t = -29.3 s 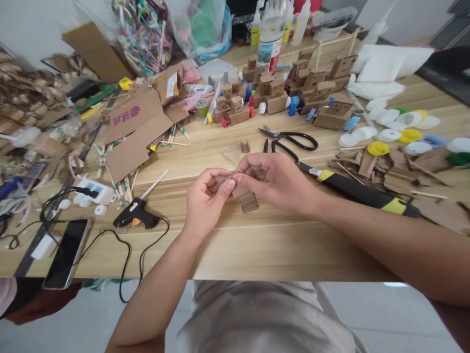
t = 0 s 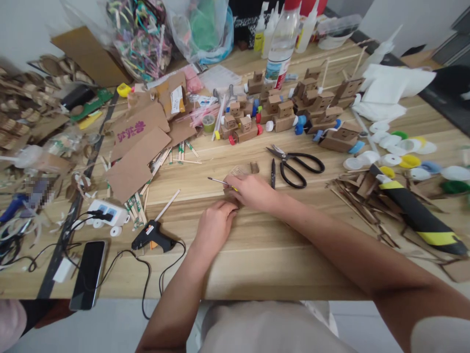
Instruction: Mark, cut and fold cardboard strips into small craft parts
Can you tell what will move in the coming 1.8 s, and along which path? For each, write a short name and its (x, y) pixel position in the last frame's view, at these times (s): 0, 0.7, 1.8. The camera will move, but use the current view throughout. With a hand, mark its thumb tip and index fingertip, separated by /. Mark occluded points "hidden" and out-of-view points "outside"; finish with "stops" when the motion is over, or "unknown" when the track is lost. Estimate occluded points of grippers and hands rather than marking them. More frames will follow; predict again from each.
yellow and black screwdriver: (232, 187) (233, 187) (236, 207)
left hand: (228, 213)/(238, 212) (228, 210)/(234, 203) (212, 187)/(208, 184)
right hand: (232, 190)/(222, 189) (230, 189)/(226, 191) (234, 209)/(224, 207)

